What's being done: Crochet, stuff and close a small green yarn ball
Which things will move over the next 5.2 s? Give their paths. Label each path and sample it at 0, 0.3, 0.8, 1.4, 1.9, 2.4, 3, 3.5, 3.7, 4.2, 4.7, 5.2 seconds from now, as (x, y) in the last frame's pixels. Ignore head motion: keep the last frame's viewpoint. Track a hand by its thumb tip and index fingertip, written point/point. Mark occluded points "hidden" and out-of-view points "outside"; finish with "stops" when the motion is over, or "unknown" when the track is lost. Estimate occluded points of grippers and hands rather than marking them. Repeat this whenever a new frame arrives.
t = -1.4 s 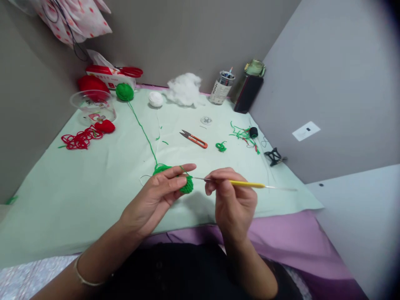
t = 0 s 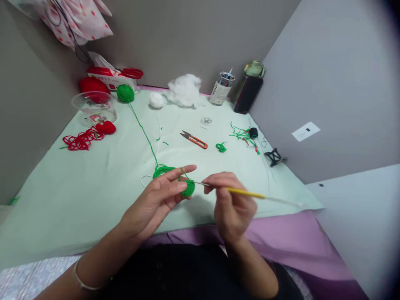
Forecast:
yellow-handled crochet hook: (241, 192) (232, 181) (237, 178) (231, 173) (233, 222) (239, 204) (237, 197) (238, 184) (238, 197) (229, 215) (230, 223) (227, 204)
left hand: (192, 182)/(197, 168) (198, 187)/(197, 166) (193, 181)/(198, 169) (198, 193)/(202, 171) (190, 188)/(195, 171) (189, 189)/(190, 188) (189, 185)/(190, 168) (187, 186)/(190, 168) (186, 185)/(189, 166) (183, 186)/(188, 169) (192, 186)/(195, 167) (196, 185)/(193, 161)
right hand: (215, 187)/(204, 184) (210, 178)/(201, 177) (219, 176)/(208, 179) (220, 175)/(211, 182) (201, 201)/(190, 199) (213, 194)/(199, 195) (212, 188)/(200, 186) (218, 181)/(207, 183) (212, 189)/(199, 189) (204, 200)/(190, 196) (198, 198)/(192, 191) (199, 188)/(193, 181)

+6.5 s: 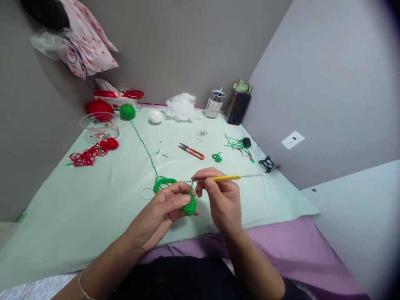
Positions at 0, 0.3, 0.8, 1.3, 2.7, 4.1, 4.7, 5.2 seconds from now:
yellow-handled crochet hook: (223, 178) (234, 169) (196, 193) (219, 177) (231, 172) (219, 189) (216, 187) (216, 182)
small green crocheted ball: (189, 205) (185, 201) (185, 203) (183, 186) (186, 194) (202, 196) (200, 195) (196, 189)
left hand: (194, 193)/(195, 194) (188, 189)/(187, 189) (189, 194)/(186, 195) (177, 190)/(185, 176) (188, 189)/(189, 185) (186, 197)/(186, 206) (141, 176)/(124, 204) (176, 177)/(183, 189)
right hand: (206, 176)/(197, 177) (221, 170)/(212, 168) (190, 193)/(186, 195) (203, 188)/(203, 191) (231, 167)/(219, 176) (205, 190)/(208, 187) (203, 189)/(208, 188) (201, 183)/(206, 181)

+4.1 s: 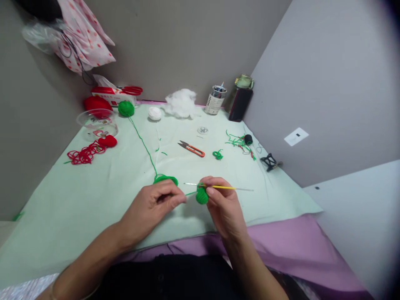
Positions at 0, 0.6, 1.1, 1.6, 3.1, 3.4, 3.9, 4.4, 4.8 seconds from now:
yellow-handled crochet hook: (219, 187) (216, 185) (216, 181) (221, 193) (231, 182) (228, 216) (205, 239) (231, 189) (212, 228)
small green crocheted ball: (202, 195) (199, 194) (195, 188) (192, 190) (187, 195) (183, 194) (191, 194) (191, 198) (188, 201)
left hand: (186, 196)/(185, 204) (137, 174)/(120, 204) (174, 175)/(182, 187) (187, 184)/(190, 168) (189, 195)/(194, 173) (188, 194)/(193, 174) (196, 193)/(192, 168) (193, 195)/(194, 170) (192, 186)/(196, 174)
right hand: (205, 189)/(208, 185) (203, 188)/(208, 186) (201, 182)/(205, 179) (197, 186)/(198, 181) (213, 183)/(205, 186) (199, 204)/(187, 201) (190, 204)/(181, 203) (211, 189)/(203, 190) (197, 198)/(188, 191)

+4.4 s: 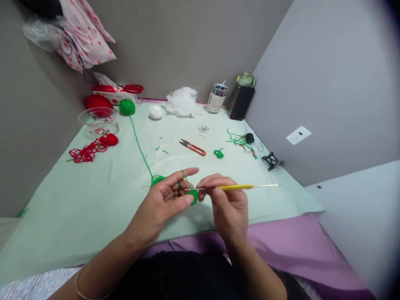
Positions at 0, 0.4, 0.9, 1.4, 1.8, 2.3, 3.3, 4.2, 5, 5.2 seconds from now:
yellow-handled crochet hook: (233, 187) (214, 226) (229, 182) (230, 178) (241, 189) (226, 236) (237, 202) (217, 235) (251, 194) (246, 195)
small green crocheted ball: (193, 197) (190, 199) (199, 196) (193, 202) (191, 200) (185, 189) (187, 197) (192, 201) (192, 196) (192, 197)
left hand: (195, 193)/(195, 169) (194, 185)/(198, 173) (197, 198)/(204, 175) (195, 200)/(203, 177) (194, 199)/(200, 178) (191, 192)/(200, 176) (192, 193)/(195, 173) (197, 189)/(204, 177) (196, 190)/(195, 187) (196, 189)/(195, 187)
right hand: (213, 188)/(205, 189) (199, 197)/(190, 190) (210, 183)/(205, 183) (218, 180)/(209, 186) (218, 191)/(208, 193) (198, 207)/(189, 203) (212, 197)/(204, 192) (201, 203)/(192, 197) (229, 188)/(222, 187) (225, 192)/(217, 191)

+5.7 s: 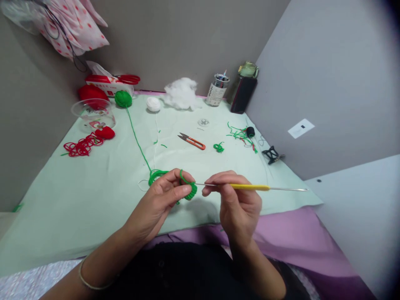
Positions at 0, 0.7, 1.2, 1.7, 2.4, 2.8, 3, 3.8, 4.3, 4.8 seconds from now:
yellow-handled crochet hook: (246, 187) (244, 199) (242, 215) (232, 193) (236, 198) (237, 203) (237, 209) (244, 193) (231, 192) (243, 183)
small green crocheted ball: (191, 191) (194, 192) (194, 189) (196, 197) (188, 190) (189, 190) (190, 190) (192, 197) (199, 196) (188, 190)
left hand: (194, 183)/(192, 183) (199, 188)/(197, 171) (197, 186)/(195, 173) (200, 195)/(189, 157) (190, 189)/(186, 160) (191, 191)/(191, 165) (189, 191)/(193, 166) (196, 191)/(195, 165) (199, 196)/(197, 163) (192, 183)/(197, 168)
right hand: (223, 183)/(215, 183) (219, 190)/(210, 188) (215, 197)/(210, 191) (212, 189)/(205, 187) (209, 194)/(197, 191) (211, 196)/(200, 195) (210, 199)/(197, 199) (222, 190)/(213, 188) (211, 189)/(204, 188) (225, 180)/(215, 180)

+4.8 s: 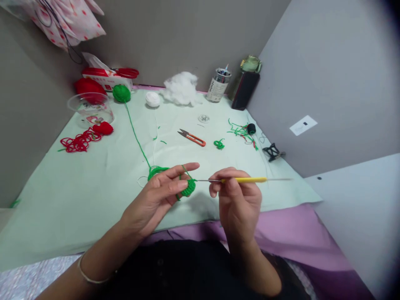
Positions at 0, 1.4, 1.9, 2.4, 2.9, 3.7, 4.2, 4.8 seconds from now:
yellow-handled crochet hook: (245, 180) (237, 223) (226, 225) (240, 212) (229, 194) (230, 200) (257, 119) (220, 128)
small green crocheted ball: (188, 187) (187, 188) (187, 184) (187, 187) (189, 186) (192, 191) (177, 178) (175, 141)
left hand: (192, 180)/(197, 164) (188, 189)/(199, 171) (190, 185)/(200, 166) (193, 183)/(196, 165) (198, 187)/(196, 163) (197, 183)/(178, 187) (186, 174)/(186, 172) (182, 134)/(180, 140)
right hand: (226, 177)/(216, 177) (204, 203)/(194, 201) (201, 198)/(191, 195) (211, 196)/(202, 190) (203, 188)/(195, 183) (205, 182)/(196, 180) (238, 123)/(231, 122) (177, 135)/(182, 140)

